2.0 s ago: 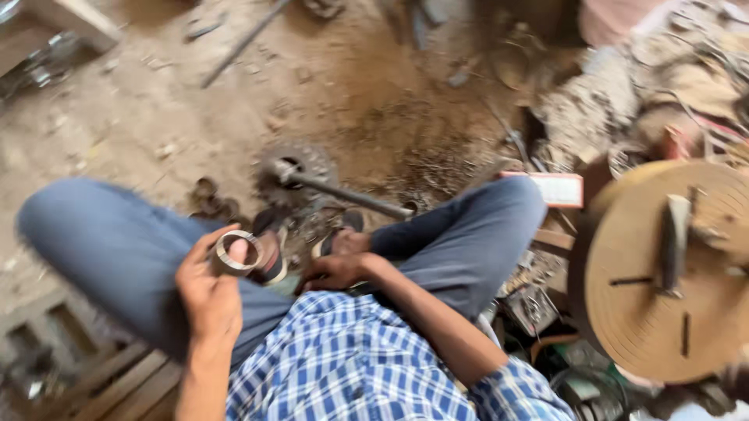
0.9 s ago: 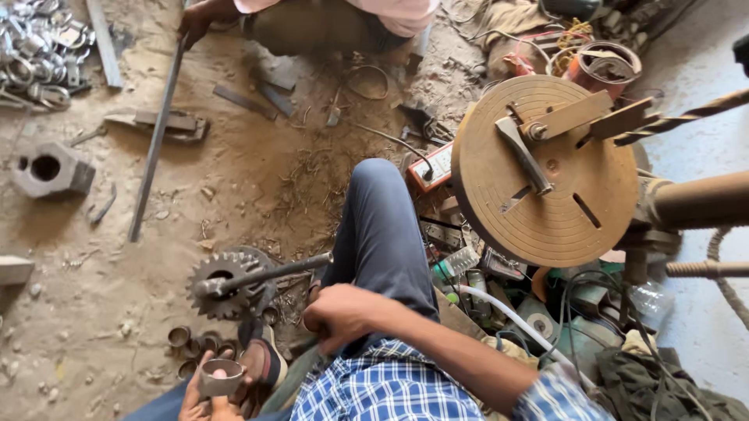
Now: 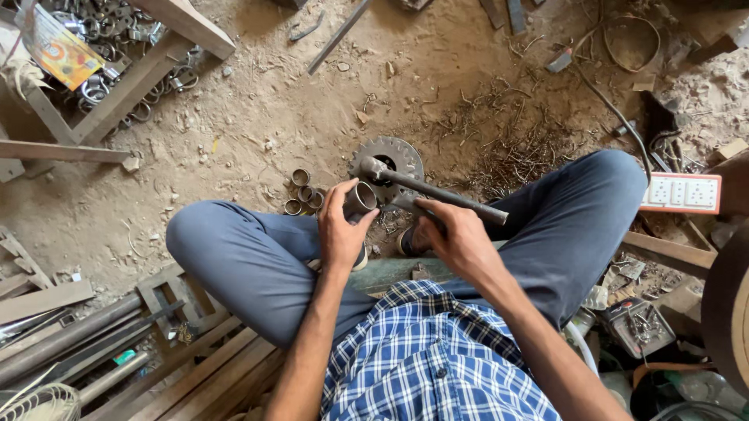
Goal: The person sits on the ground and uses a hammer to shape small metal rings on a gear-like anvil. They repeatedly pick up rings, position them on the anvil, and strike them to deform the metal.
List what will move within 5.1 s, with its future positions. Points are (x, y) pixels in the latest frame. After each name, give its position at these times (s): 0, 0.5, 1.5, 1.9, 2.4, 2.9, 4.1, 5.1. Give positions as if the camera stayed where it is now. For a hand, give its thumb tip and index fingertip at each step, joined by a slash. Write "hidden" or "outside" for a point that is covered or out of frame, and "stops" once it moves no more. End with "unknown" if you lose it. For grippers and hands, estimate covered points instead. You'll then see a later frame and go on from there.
short metal ring: (360, 199) (372, 198) (350, 229) (357, 248) (383, 262) (389, 267) (378, 275) (399, 270)
flat steel chisel: (412, 206) (393, 197) (392, 206) (394, 223) (407, 232) (400, 242) (411, 249) (410, 240)
left hand: (376, 213)/(355, 182) (385, 209)/(365, 179) (367, 241)/(337, 212) (375, 265)/(355, 232) (386, 282)/(386, 246) (388, 285)/(394, 251) (391, 297)/(376, 260) (397, 279)/(405, 259)
right hand: (424, 222)/(418, 199) (401, 216)/(398, 196) (400, 220)/(397, 200) (383, 240)/(380, 239) (393, 249)/(399, 249) (394, 257)/(405, 259) (397, 266)/(397, 266) (396, 259)/(408, 260)

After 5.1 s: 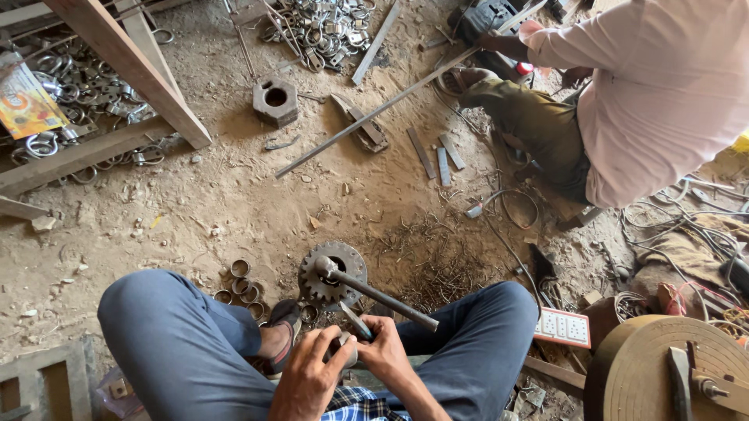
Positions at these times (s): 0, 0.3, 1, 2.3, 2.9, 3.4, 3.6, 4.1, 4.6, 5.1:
short metal ring: (344, 350) (343, 348) (331, 343) (328, 340) (303, 298) (313, 291) stops
flat steel chisel: (356, 322) (353, 321) (364, 316) (359, 315) (347, 305) (339, 303) (336, 302) (338, 296) (330, 295) (339, 288)
left hand: (340, 359)/(352, 338) (339, 363)/(349, 332) (344, 362)/(330, 326) (323, 355)/(332, 329) (319, 306)/(298, 280) (327, 300)/(306, 279) (329, 300)/(308, 279) (328, 300)/(306, 277) (331, 300)/(310, 278) (329, 295)/(305, 276)
right hand: (341, 339)/(351, 342) (341, 336)/(347, 338) (350, 330)/(358, 341) (353, 324)/(350, 323) (350, 314)/(351, 294) (338, 310)/(338, 297) (328, 302)/(327, 292) (333, 298)/(333, 289) (326, 297)/(325, 290) (337, 295)/(332, 285)

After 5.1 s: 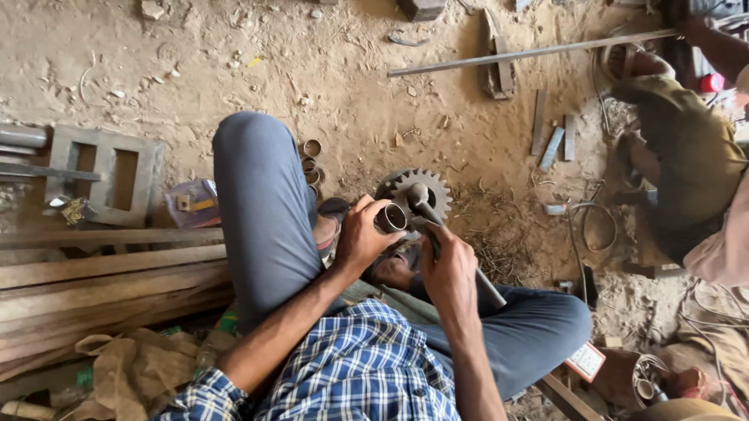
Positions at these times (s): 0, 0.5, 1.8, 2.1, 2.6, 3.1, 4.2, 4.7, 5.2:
short metal ring: (391, 219) (392, 217) (394, 222) (394, 224) (394, 220) (395, 221) (387, 220) (387, 220) (405, 235)
flat steel chisel: (427, 234) (433, 233) (422, 237) (418, 237) (426, 225) (417, 228) (434, 231) (420, 232) (454, 242)
left hand: (402, 232)/(389, 202) (403, 232)/(389, 200) (404, 234)/(393, 205) (405, 235)/(395, 207) (406, 235)/(394, 206) (400, 233)/(392, 210) (399, 233)/(385, 199) (399, 230)/(391, 197) (410, 261)/(408, 217)
right hand: (423, 239)/(421, 227) (426, 236)/(422, 225) (418, 236)/(414, 223) (417, 241)/(416, 223) (425, 236)/(427, 216) (420, 233)/(421, 215) (424, 231)/(424, 214) (422, 227)/(424, 212) (443, 254)/(443, 235)

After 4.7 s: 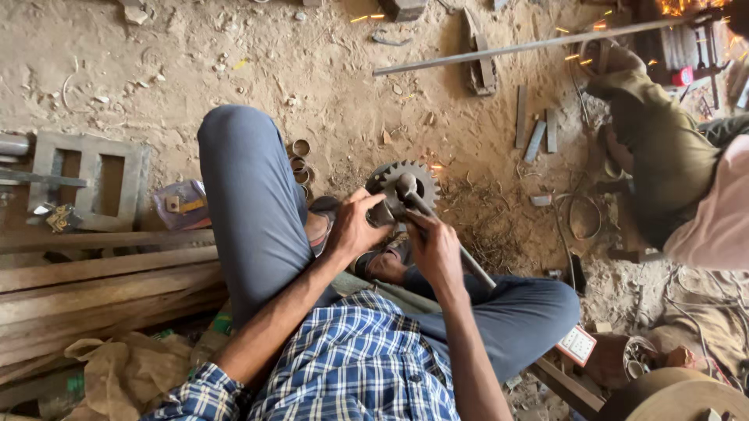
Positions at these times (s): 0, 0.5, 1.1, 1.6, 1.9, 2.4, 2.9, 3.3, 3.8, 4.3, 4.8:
short metal ring: (380, 213) (398, 223) (403, 262) (410, 265) (413, 263) (413, 266) (415, 277) (413, 256) (429, 256) (417, 255) (384, 206)
flat steel chisel: (413, 221) (446, 230) (437, 253) (436, 255) (444, 249) (446, 253) (451, 260) (467, 266) (476, 261) (459, 252) (427, 238)
left hand: (392, 222)/(384, 191) (403, 248)/(401, 206) (406, 288)/(417, 243) (404, 285)/(423, 246) (411, 287)/(427, 246) (412, 289)/(431, 247) (415, 266)/(416, 252) (405, 246)/(403, 239) (415, 284)/(426, 235) (414, 282)/(407, 236) (385, 223)/(387, 191)
right hand: (415, 216)/(416, 201) (436, 241)/(435, 223) (419, 251)/(419, 240) (423, 253)/(423, 252) (424, 249)/(420, 246) (418, 256)/(416, 254) (420, 265)/(416, 269) (442, 265)/(429, 260) (455, 263)/(451, 276) (437, 259)/(430, 257) (432, 251)/(436, 228)

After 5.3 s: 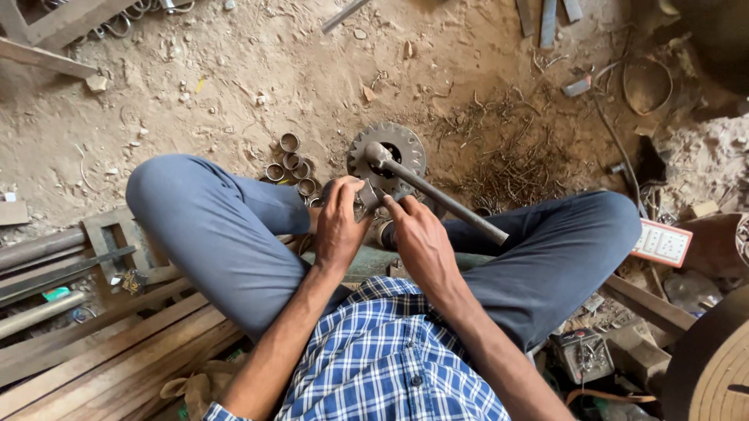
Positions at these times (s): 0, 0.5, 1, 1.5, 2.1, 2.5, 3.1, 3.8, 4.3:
left hand: (372, 210)/(360, 182) (373, 207)/(360, 185) (371, 206)/(357, 177) (369, 200)/(362, 170) (366, 195)/(360, 169) (365, 199)/(360, 165) (367, 200)/(363, 164) (366, 204)/(360, 166) (370, 197)/(366, 160)

